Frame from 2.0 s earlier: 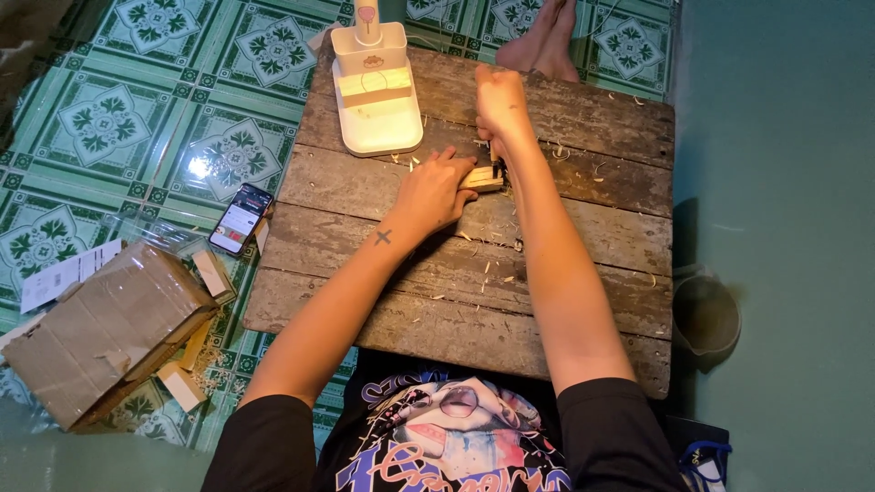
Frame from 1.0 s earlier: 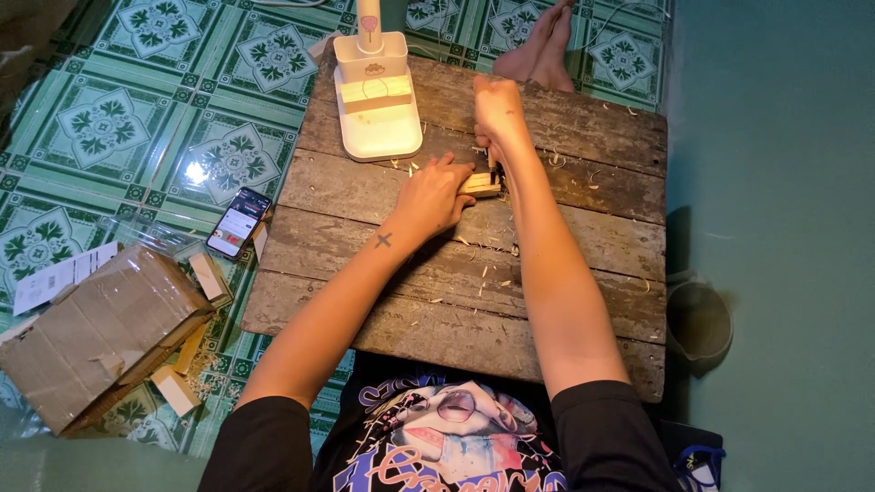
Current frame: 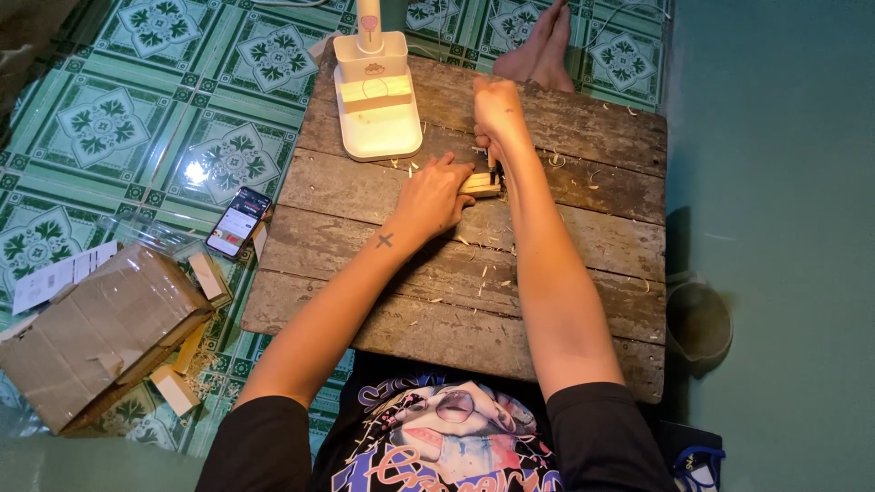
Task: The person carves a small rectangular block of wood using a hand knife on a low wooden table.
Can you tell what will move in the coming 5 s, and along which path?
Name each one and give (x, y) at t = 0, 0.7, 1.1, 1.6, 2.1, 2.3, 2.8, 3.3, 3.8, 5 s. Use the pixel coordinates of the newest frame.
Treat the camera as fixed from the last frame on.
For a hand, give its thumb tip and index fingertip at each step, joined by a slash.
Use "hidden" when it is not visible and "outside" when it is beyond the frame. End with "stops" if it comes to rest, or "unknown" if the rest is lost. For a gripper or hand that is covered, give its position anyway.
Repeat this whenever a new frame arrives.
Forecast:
small rectangular wood block: (479, 184) (477, 183) (477, 184) (478, 183) (480, 183) (479, 183) (480, 181) (473, 179) (496, 172) (508, 201)
wooden-handled carving knife: (492, 161) (490, 160) (490, 161) (491, 159) (492, 158) (491, 159) (491, 159) (516, 134) hidden (581, 217)
left hand: (466, 198)/(466, 166) (464, 196)/(464, 171) (459, 193)/(463, 168) (462, 198)/(467, 170) (464, 195)/(467, 166) (462, 195)/(465, 166) (461, 195)/(467, 165) (465, 193)/(462, 170) (488, 188)/(487, 161) (515, 206)/(524, 190)
right hand: (480, 81)/(475, 100) (477, 82)/(471, 96) (478, 83)/(472, 101) (479, 89)/(478, 104) (475, 93)/(471, 111) (475, 101)/(474, 115) (474, 102)/(469, 110) (514, 30)/(526, 77) (506, 184)/(522, 169) (678, 206)/(638, 232)

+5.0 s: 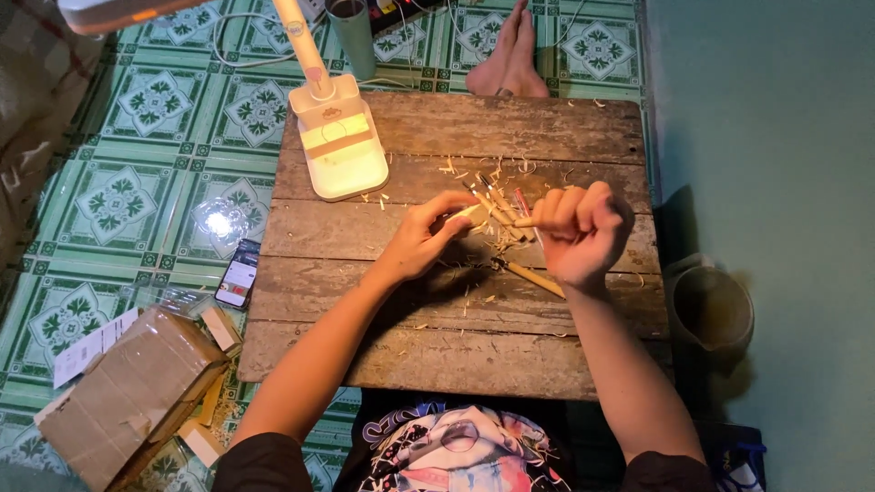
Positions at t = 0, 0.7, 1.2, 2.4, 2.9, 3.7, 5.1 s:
wooden-handled carving knife: (526, 223) (501, 220) (499, 215) (488, 213) (484, 201) (483, 196) (473, 210)
left hand: (468, 220)/(477, 203) (473, 217)/(473, 213) (466, 241)/(470, 214) (463, 240)/(470, 214) (462, 240)/(464, 208) (468, 232)/(454, 216) (465, 236)/(461, 201)
right hand: (617, 198)/(589, 229) (563, 176)/(547, 225) (555, 163)/(543, 209) (525, 142)/(506, 188) (499, 118)/(494, 148) (487, 114)/(489, 141) (514, 151)/(498, 194)

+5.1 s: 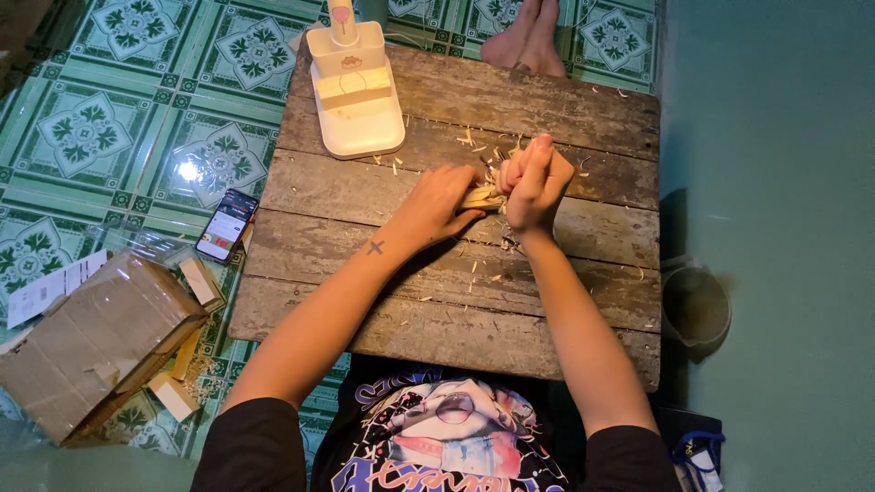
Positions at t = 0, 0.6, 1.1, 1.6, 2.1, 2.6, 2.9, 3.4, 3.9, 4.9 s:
small rectangular wood block: (480, 198) (480, 198) (474, 199) (470, 202) (473, 200) (475, 200) (473, 199) (466, 201) (459, 202) (474, 191)
wooden-handled carving knife: (500, 191) (502, 192) (496, 189) (491, 186) (485, 184) (487, 178) (490, 177) (477, 188) (481, 186) (489, 181)
left hand: (477, 216)/(479, 179) (477, 216)/(480, 180) (475, 215)/(479, 183) (454, 220)/(456, 197) (454, 212)/(452, 198) (453, 210)/(456, 194) (453, 213)/(455, 196) (457, 219)/(462, 188) (458, 223)/(464, 196) (444, 219)/(456, 179)
right hand: (555, 135)/(529, 178) (570, 134)/(540, 173) (516, 143)/(500, 186) (538, 138)/(511, 181) (505, 83)/(488, 126) (498, 87)/(494, 120) (505, 84)/(509, 124) (520, 112)/(509, 160) (498, 135)/(483, 185) (510, 89)/(500, 139)

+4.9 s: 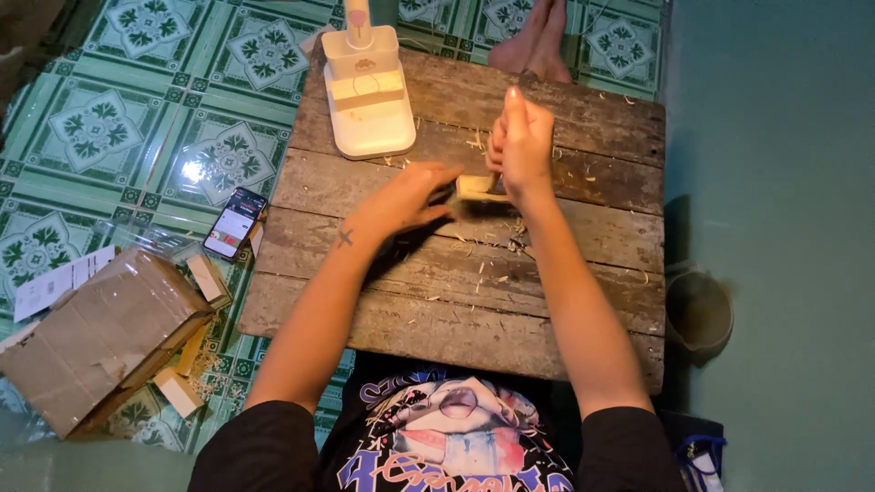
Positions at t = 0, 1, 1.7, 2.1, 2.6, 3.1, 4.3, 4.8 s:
small rectangular wood block: (479, 189) (478, 200) (483, 200) (485, 199) (491, 210) (488, 196) (483, 208) (490, 210)
thin strip of wood: hidden hidden hidden hidden hidden (483, 185) (482, 133) (481, 131)
left hand: (448, 215)/(461, 177) (459, 216)/(462, 201) (450, 207)/(456, 202) (458, 203)/(464, 198) (464, 209)/(469, 202) (459, 196)/(463, 187) (456, 156)/(456, 146) (468, 191)/(470, 193)
right hand: (515, 88)/(505, 136) (520, 114)/(514, 157) (560, 95)/(545, 132) (513, 188)/(504, 190) (517, 222)/(498, 199) (508, 216)/(502, 189) (503, 231)/(500, 203) (503, 233)/(501, 206)

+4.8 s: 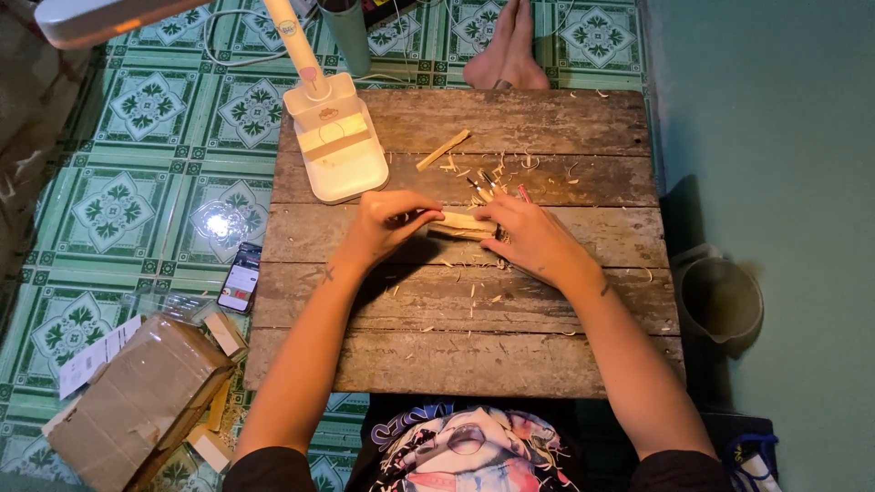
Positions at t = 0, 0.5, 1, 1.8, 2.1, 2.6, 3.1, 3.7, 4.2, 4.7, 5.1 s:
wooden-handled carving knife: hidden (543, 192) (526, 199) (537, 202) (544, 203) (528, 220) hidden hidden hidden hidden hidden
left hand: (436, 211)/(439, 212) (437, 234)/(440, 209) (445, 229)/(446, 199) (449, 232)/(459, 201) (447, 229)/(460, 204) (443, 237)/(465, 215) (444, 245)/(463, 207) (446, 233)/(464, 206) (452, 231)/(460, 224) (463, 255)/(465, 221) (461, 250)/(466, 232)
right hand: (483, 246)/(476, 218) (535, 193)/(530, 177) (517, 188)/(521, 172) (535, 178)/(524, 178) (548, 175)/(523, 183) (560, 165)/(536, 208) (545, 161)/(521, 207) (542, 164)/(522, 201) (540, 169)/(524, 203) (530, 173)/(526, 202) (505, 193)/(508, 231)

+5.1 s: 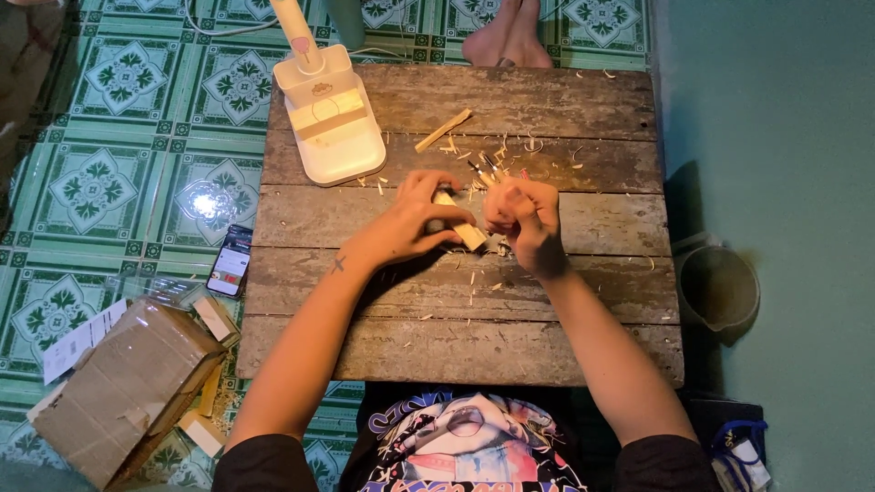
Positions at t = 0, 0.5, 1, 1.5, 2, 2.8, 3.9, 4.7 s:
wooden-handled carving knife: hidden hidden (506, 225) (505, 226) (505, 231) (479, 230) (474, 235) (473, 248)
left hand: (462, 239)/(468, 220) (481, 258)/(466, 180) (458, 238)/(462, 177) (448, 211)/(466, 198) (459, 256)/(461, 215) (460, 256)/(467, 199) stops
right hand: (510, 182)/(512, 221) (518, 182)/(517, 220) (541, 172)/(533, 215) (543, 170)/(533, 215) (531, 176)/(527, 216) (505, 176)/(516, 223) (499, 188)/(509, 232) (499, 202)/(503, 244)

